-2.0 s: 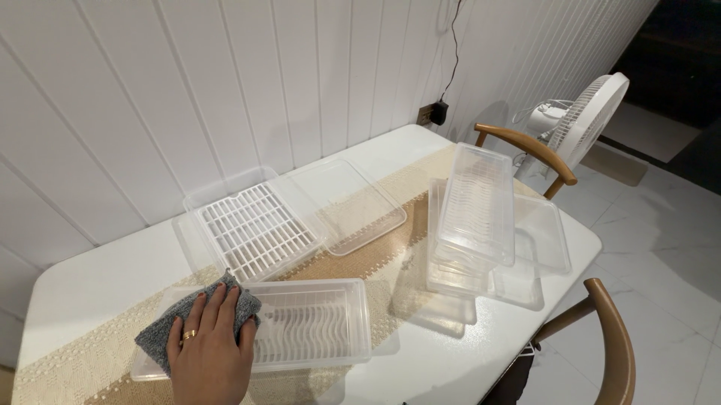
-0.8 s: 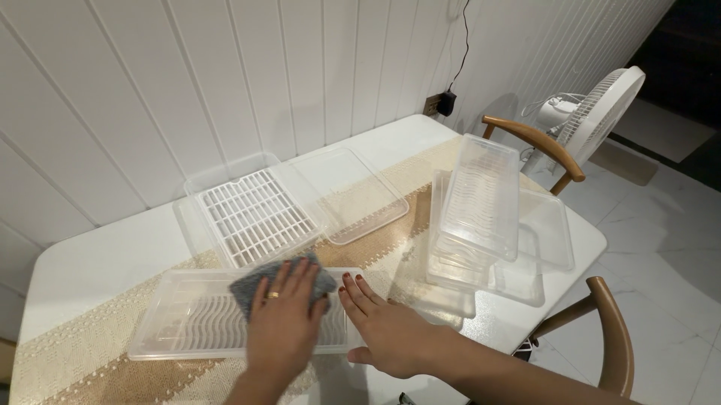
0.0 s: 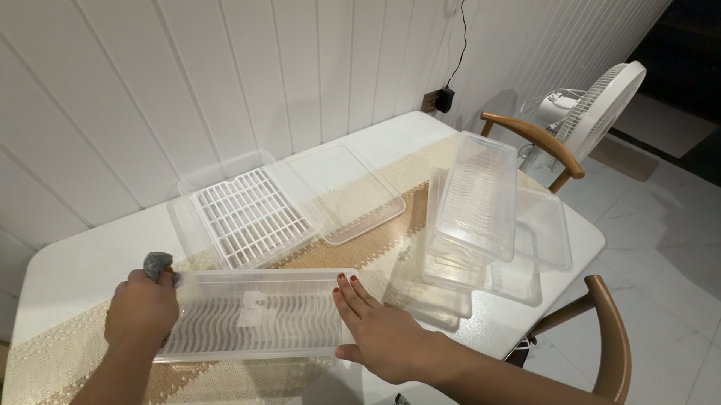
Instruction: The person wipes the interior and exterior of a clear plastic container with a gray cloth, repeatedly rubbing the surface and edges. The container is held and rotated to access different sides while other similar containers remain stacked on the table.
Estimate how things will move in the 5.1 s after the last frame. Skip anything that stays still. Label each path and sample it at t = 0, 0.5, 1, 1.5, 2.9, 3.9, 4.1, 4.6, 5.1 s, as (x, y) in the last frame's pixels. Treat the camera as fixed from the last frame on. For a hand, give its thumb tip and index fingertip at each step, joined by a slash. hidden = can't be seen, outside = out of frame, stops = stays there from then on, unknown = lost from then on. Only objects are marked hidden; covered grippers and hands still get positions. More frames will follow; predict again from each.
gray cloth: (157, 270) (142, 283) (179, 321) (263, 289) (255, 309) (330, 282) (338, 278) (347, 297) (346, 292)
long clear lidded container with wavy insert: (250, 314) (249, 317) (242, 322) (241, 321) (239, 327) (246, 323) stops
left hand: (169, 271)/(150, 287) (159, 286)/(139, 312) (238, 309)/(212, 281) (309, 295)/(298, 262) (304, 316)/(287, 275) (217, 304)/(223, 283) (218, 303)/(223, 284) (217, 304)/(220, 285) (216, 306)/(215, 286)
right hand: (339, 353)/(340, 291) (339, 352)/(340, 290) (340, 351)/(339, 291) (342, 351)/(341, 289) (341, 351)/(338, 290) (286, 321)/(286, 278) (313, 288)/(319, 252) (350, 288)/(352, 272) (331, 260)/(346, 272)

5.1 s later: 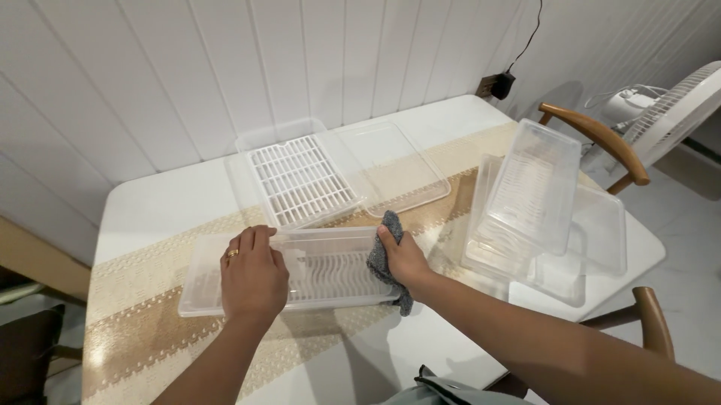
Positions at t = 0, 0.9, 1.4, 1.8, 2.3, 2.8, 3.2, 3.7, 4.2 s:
gray cloth: (389, 259) (387, 266) (342, 215) (279, 255) (278, 250) (357, 265) (258, 260) (333, 247) (197, 251)
long clear lidded container with wavy insert: (295, 270) (293, 272) (281, 276) (291, 273) (292, 286) (298, 289) (307, 292) (299, 289) (299, 287)
left hand: (273, 251)/(273, 234) (276, 251)/(274, 229) (292, 196)/(304, 211) (242, 232)/(220, 221) (275, 267)/(257, 237) (397, 281)/(389, 243) (284, 263)/(280, 235) (361, 259)/(364, 226) (236, 250)/(234, 231)
right hand: (379, 226)/(389, 241) (377, 233)/(393, 247) (334, 203)/(346, 185) (352, 250)/(385, 222) (361, 286)/(370, 239) (378, 309)/(388, 245) (372, 324)/(381, 251) stops

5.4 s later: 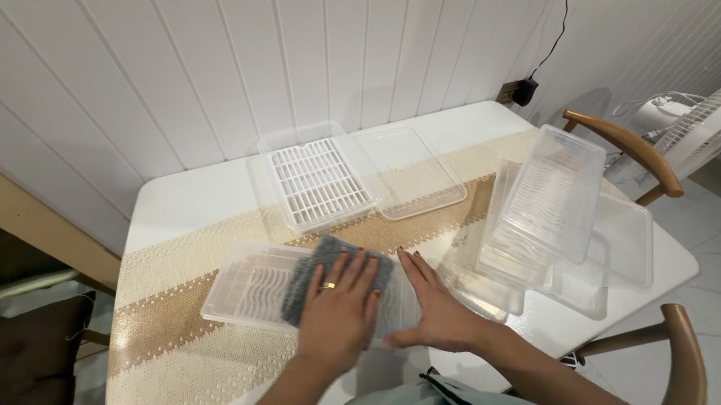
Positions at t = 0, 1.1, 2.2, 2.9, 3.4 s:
gray cloth: (335, 281) (328, 253) (349, 246) (338, 244) (318, 237)
long clear lidded container with wavy insert: (310, 295) (312, 276) (308, 258) stops
left hand: (373, 296)/(370, 259) (375, 254)/(365, 229) (389, 266)/(390, 232) (374, 253)/(377, 218) (356, 243)/(353, 209)
right hand: (390, 347)/(404, 251) (389, 340)/(412, 224) (384, 323)/(405, 212) stops

